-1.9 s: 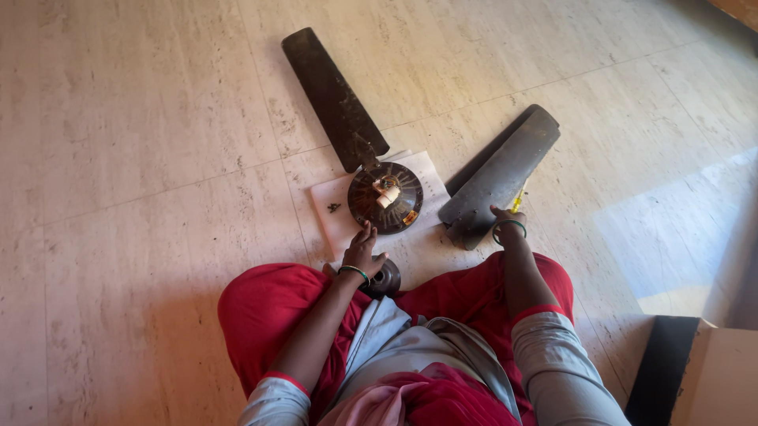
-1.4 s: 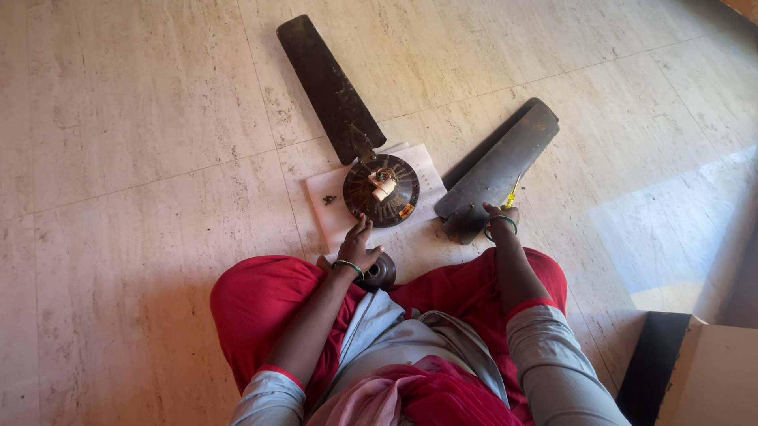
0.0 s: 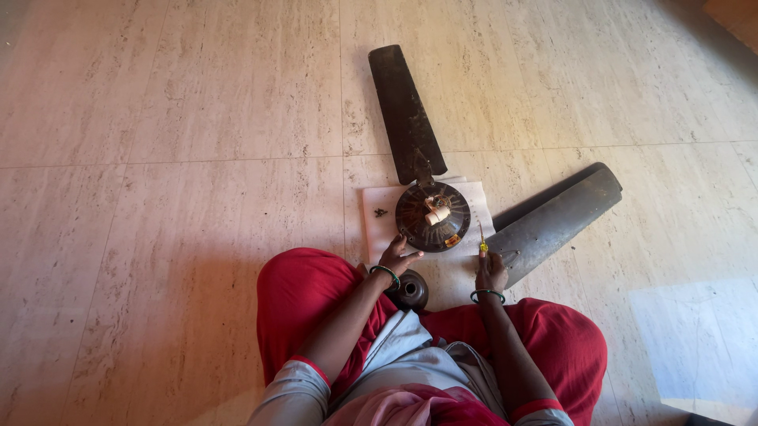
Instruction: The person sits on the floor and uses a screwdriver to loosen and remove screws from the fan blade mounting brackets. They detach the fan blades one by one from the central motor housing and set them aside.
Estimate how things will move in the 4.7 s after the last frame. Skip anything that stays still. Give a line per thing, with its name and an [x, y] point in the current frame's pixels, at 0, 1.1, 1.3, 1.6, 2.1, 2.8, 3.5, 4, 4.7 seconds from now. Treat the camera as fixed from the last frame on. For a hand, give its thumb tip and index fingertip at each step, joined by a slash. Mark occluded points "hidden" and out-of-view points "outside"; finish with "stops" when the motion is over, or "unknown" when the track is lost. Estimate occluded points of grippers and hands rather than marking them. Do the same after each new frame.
yellow-handled screwdriver: [483, 245] [486, 246] [483, 248] [479, 248] [448, 261] [457, 260] [489, 283] [506, 288] [540, 298]
dark fan blade: [554, 225] [554, 225] [554, 225] [554, 225] [554, 225] [554, 225] [554, 225] [562, 226] [600, 138]
left hand: [424, 253]/[404, 231] [419, 253]/[406, 236] [419, 249]/[403, 229] [416, 243]/[399, 224] [419, 234]/[402, 214] [428, 267]/[414, 230] [426, 266]/[413, 229] [424, 267]/[412, 230] [371, 208]/[364, 191]
right hand: [481, 249]/[486, 251] [483, 246]/[490, 243] [479, 248]/[486, 246] [474, 247]/[482, 247] [443, 261]/[451, 259] [454, 259]/[460, 255] [496, 267]/[490, 267] [506, 262]/[501, 262] [535, 275]/[550, 273]

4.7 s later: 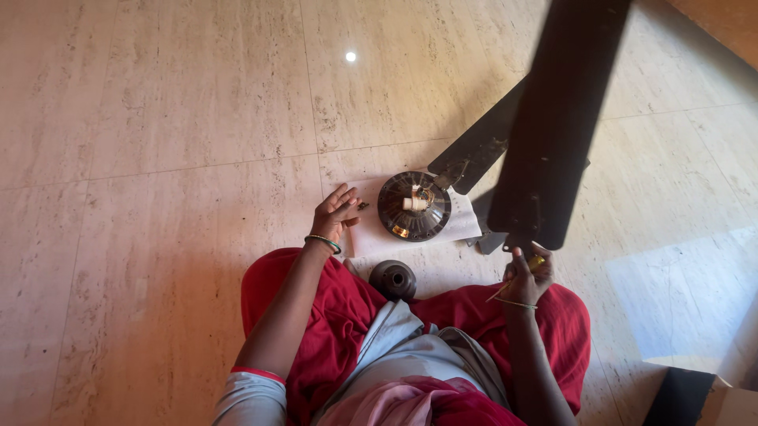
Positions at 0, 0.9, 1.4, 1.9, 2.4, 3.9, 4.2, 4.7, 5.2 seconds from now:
yellow-handled screwdriver: [522, 272] hidden hidden [414, 183] [392, 185] stops
dark fan blade: [563, 112] [246, 197] [258, 178] [265, 168] [278, 172] stops
left hand: [353, 201]/[345, 186] [294, 198]/[287, 200] [305, 191]/[303, 195] [322, 193]/[317, 194] [327, 199]/[318, 196] [327, 204]/[318, 198] [327, 204]/[319, 199] [335, 204]/[321, 199] [334, 202]/[321, 197]
right hand: [516, 251]/[530, 247] [378, 211]/[375, 208] [372, 211]/[371, 209] [407, 185]/[411, 183] [395, 189]/[396, 183] stops

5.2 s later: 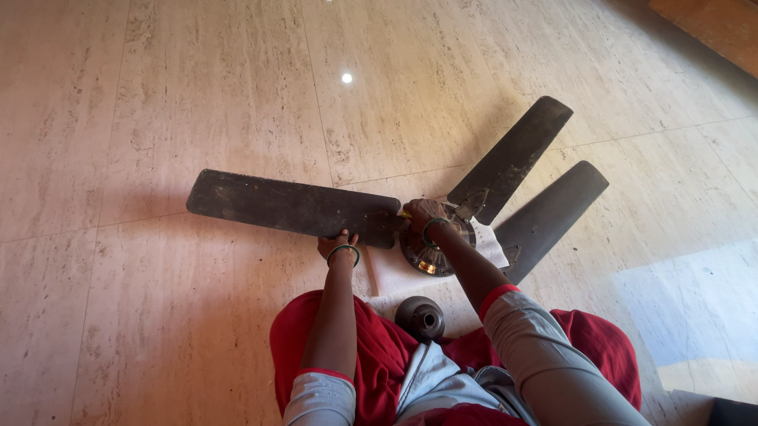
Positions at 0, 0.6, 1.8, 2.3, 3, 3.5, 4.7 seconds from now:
yellow-handled screwdriver: [405, 214] [408, 213] [409, 214] [408, 215] [409, 217] [407, 218] [417, 196]
right hand: [411, 220]/[408, 215] [413, 218]/[410, 213] [414, 220]/[410, 214] [415, 220]/[414, 215] [413, 221]/[410, 217] [413, 223]/[408, 217] [401, 201]/[412, 191]

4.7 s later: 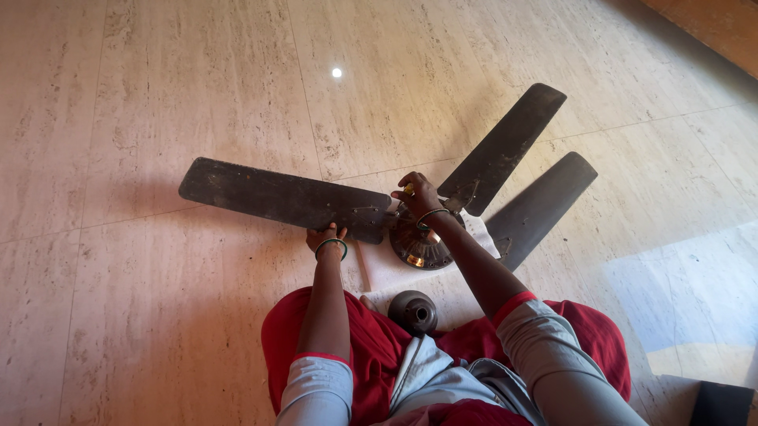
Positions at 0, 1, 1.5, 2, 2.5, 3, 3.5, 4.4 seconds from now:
yellow-handled screwdriver: [409, 191] [414, 189] [408, 190] [404, 194] [401, 201] stops

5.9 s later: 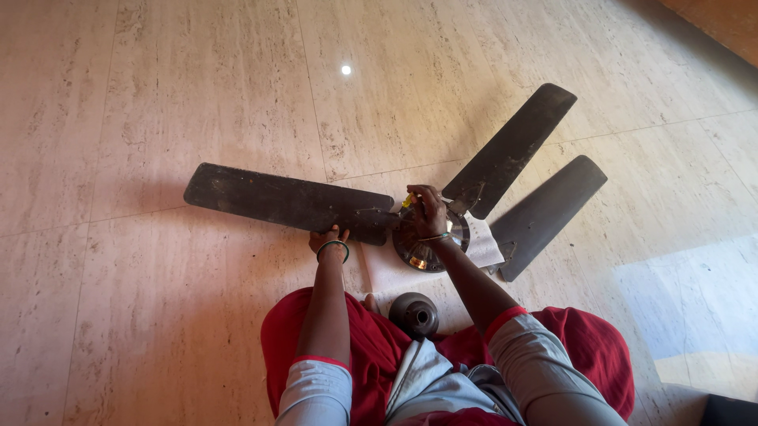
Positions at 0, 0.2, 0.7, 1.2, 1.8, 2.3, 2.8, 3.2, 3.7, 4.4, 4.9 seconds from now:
left hand: [336, 228]/[328, 226] [335, 227]/[326, 222] [336, 227]/[324, 219] [335, 227]/[323, 220] [334, 228]/[324, 221] [334, 227]/[325, 222] [334, 228]/[315, 220] [335, 228]/[312, 215] [334, 226]/[308, 217] stops

